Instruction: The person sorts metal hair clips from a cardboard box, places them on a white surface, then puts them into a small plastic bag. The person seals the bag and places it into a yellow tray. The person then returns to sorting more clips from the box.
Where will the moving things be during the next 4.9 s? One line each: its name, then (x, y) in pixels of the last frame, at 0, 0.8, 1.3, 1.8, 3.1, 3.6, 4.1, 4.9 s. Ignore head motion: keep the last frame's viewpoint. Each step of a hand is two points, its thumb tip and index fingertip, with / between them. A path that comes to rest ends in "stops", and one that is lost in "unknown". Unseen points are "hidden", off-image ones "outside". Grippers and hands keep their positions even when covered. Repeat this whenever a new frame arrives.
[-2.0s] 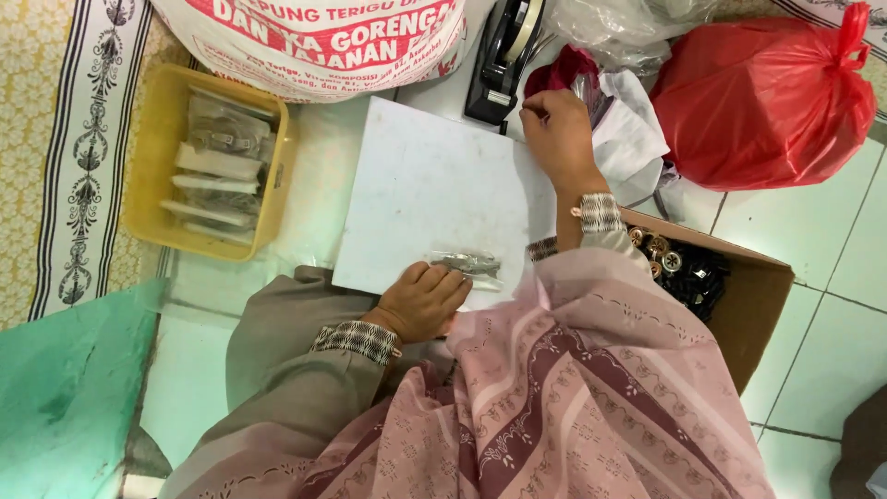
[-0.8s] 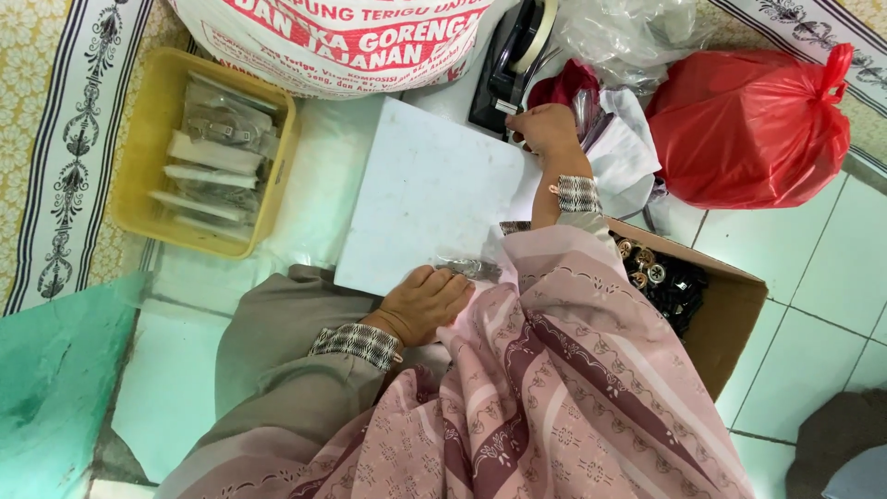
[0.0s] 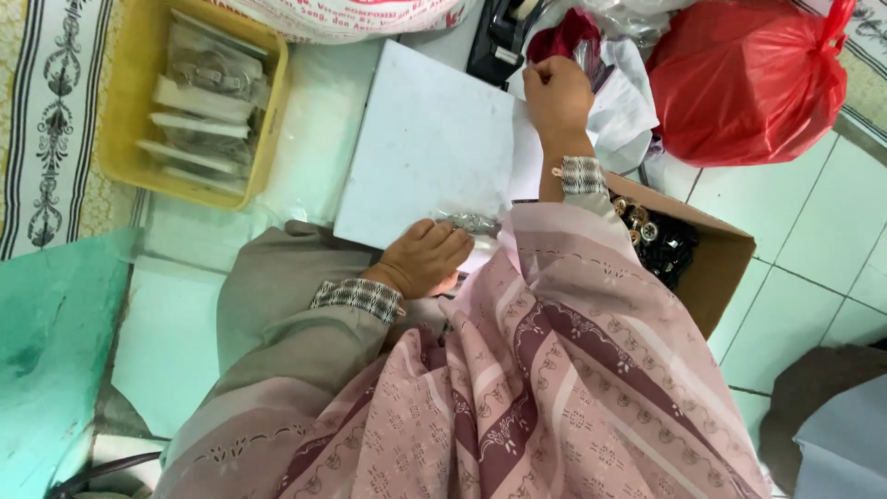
small clear plastic bag of metal clips: (468, 229) (462, 228) (459, 223) (459, 220) (464, 223) (463, 220) (462, 250) (417, 242)
left hand: (456, 257)/(472, 239) (450, 258)/(462, 242) (450, 259)/(461, 246) (454, 258)/(466, 241) (460, 248)/(460, 236) (456, 233)/(452, 232) (454, 237)/(452, 241) (409, 250)/(410, 249)
right hand: (530, 71)/(531, 80) (484, 236)/(482, 237) (476, 231)/(477, 228) (477, 225)/(478, 223) (490, 210)/(502, 214) (469, 236)/(473, 231) (468, 250)/(469, 249) (454, 245)/(462, 224)

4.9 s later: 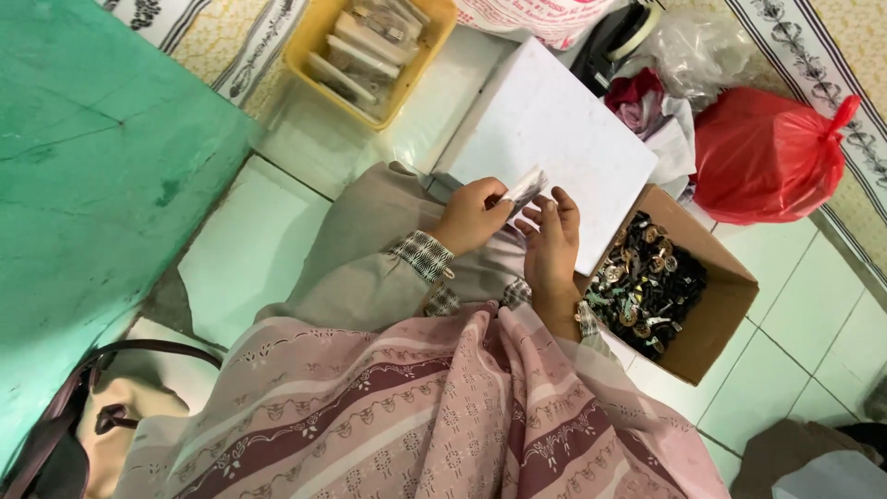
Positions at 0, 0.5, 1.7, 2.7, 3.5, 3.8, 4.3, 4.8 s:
small clear plastic bag of metal clips: (524, 191) (434, 162) (336, 68) (343, 74) stops
white cloth: hidden hidden hidden (694, 136) (723, 137) (724, 141) (660, 187) (666, 211)
left hand: (508, 201)/(507, 202) (424, 163)/(427, 156) (347, 101)/(341, 88) (550, 205)/(569, 189) (698, 143)/(684, 149) (702, 148)/(696, 144) (610, 194)/(609, 207) (655, 212)/(665, 221)
right hand: (550, 204)/(555, 191) (447, 171)/(450, 157) (367, 92)/(370, 84) (653, 157)/(661, 153) (692, 155)/(701, 136) (698, 153)/(713, 136) (660, 210)/(693, 184) (657, 232)/(676, 207)

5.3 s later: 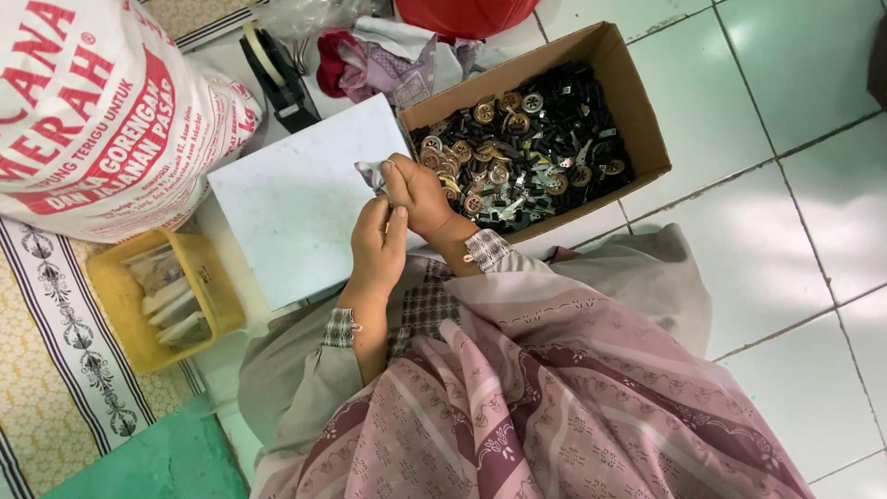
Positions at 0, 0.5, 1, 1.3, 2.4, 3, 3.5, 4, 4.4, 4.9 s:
white cloth: (374, 176) (397, 46) (413, 65) stops
left hand: (392, 206)/(404, 215) (372, 281)/(373, 267) (341, 289)/(331, 275) (288, 286)/(257, 280) (319, 306)/(280, 289) (494, 296)/(491, 261) (498, 302)/(498, 262) (498, 299)/(491, 263) stops
right hand: (387, 164)/(390, 186) (387, 25)/outside (421, 218)/(406, 219) (435, 259)/(420, 237) (435, 285)/(416, 258) (498, 260)/(498, 248) (505, 257)/(506, 261) (535, 171)/(526, 170) (493, 201)/(490, 197) (496, 206)/(494, 197)

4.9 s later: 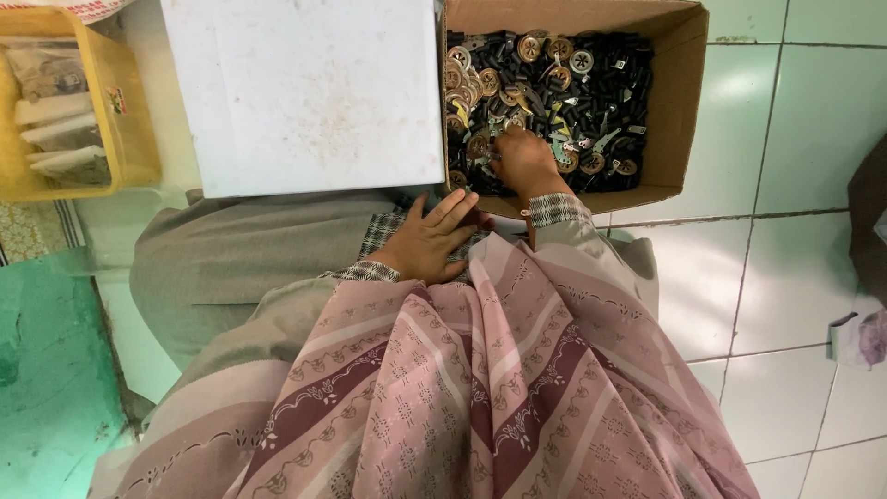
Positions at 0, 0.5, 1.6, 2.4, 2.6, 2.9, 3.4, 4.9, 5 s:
small silver metal clip: hidden hidden (528, 153) (528, 146) (529, 144) (534, 143) (521, 144) (405, 150) (368, 154)
left hand: (467, 263)/(475, 227) (469, 263)/(478, 225) (525, 151)/(521, 158) (523, 144)/(524, 136) (524, 141)/(526, 138) (524, 139)/(522, 134) (507, 137)/(509, 141) (391, 165)/(393, 146) (357, 167)/(357, 149)
right hand: (496, 162)/(497, 151) (495, 167)/(501, 161) (524, 152)/(528, 154) (527, 158)/(534, 146) (530, 157)/(536, 142) (540, 149)/(546, 135) (536, 147)/(533, 139) (412, 155)/(412, 148) (379, 155)/(375, 150)

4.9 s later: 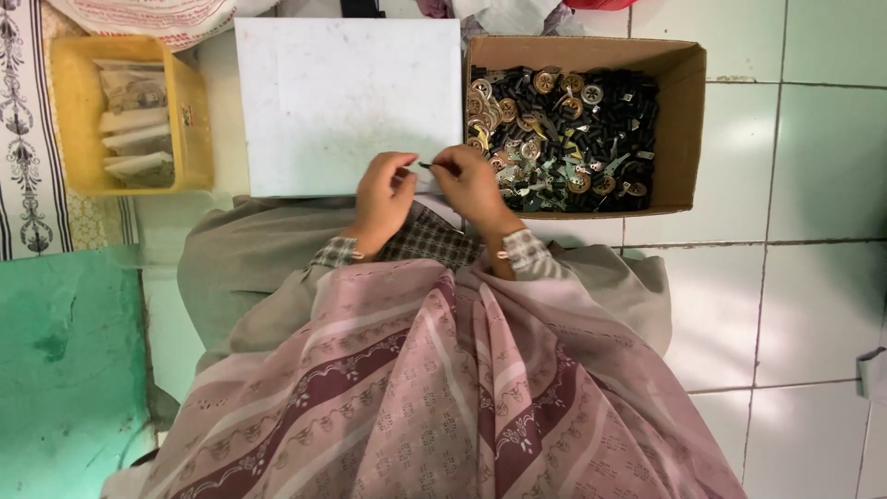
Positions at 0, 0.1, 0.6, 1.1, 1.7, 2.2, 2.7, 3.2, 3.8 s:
small silver metal clip: (425, 165) (392, 166) (383, 158) stops
left hand: (413, 173)/(416, 156) (383, 174)/(384, 157) (383, 186)/(382, 167) (486, 222)/(491, 206) stops
right hand: (431, 168)/(432, 161) (402, 167)/(399, 163) (396, 162)/(395, 149) (558, 163)/(552, 152) (515, 169)/(514, 163) (519, 168)/(521, 162) (522, 179)/(524, 172) (518, 179)/(519, 175) (517, 169)/(510, 165)

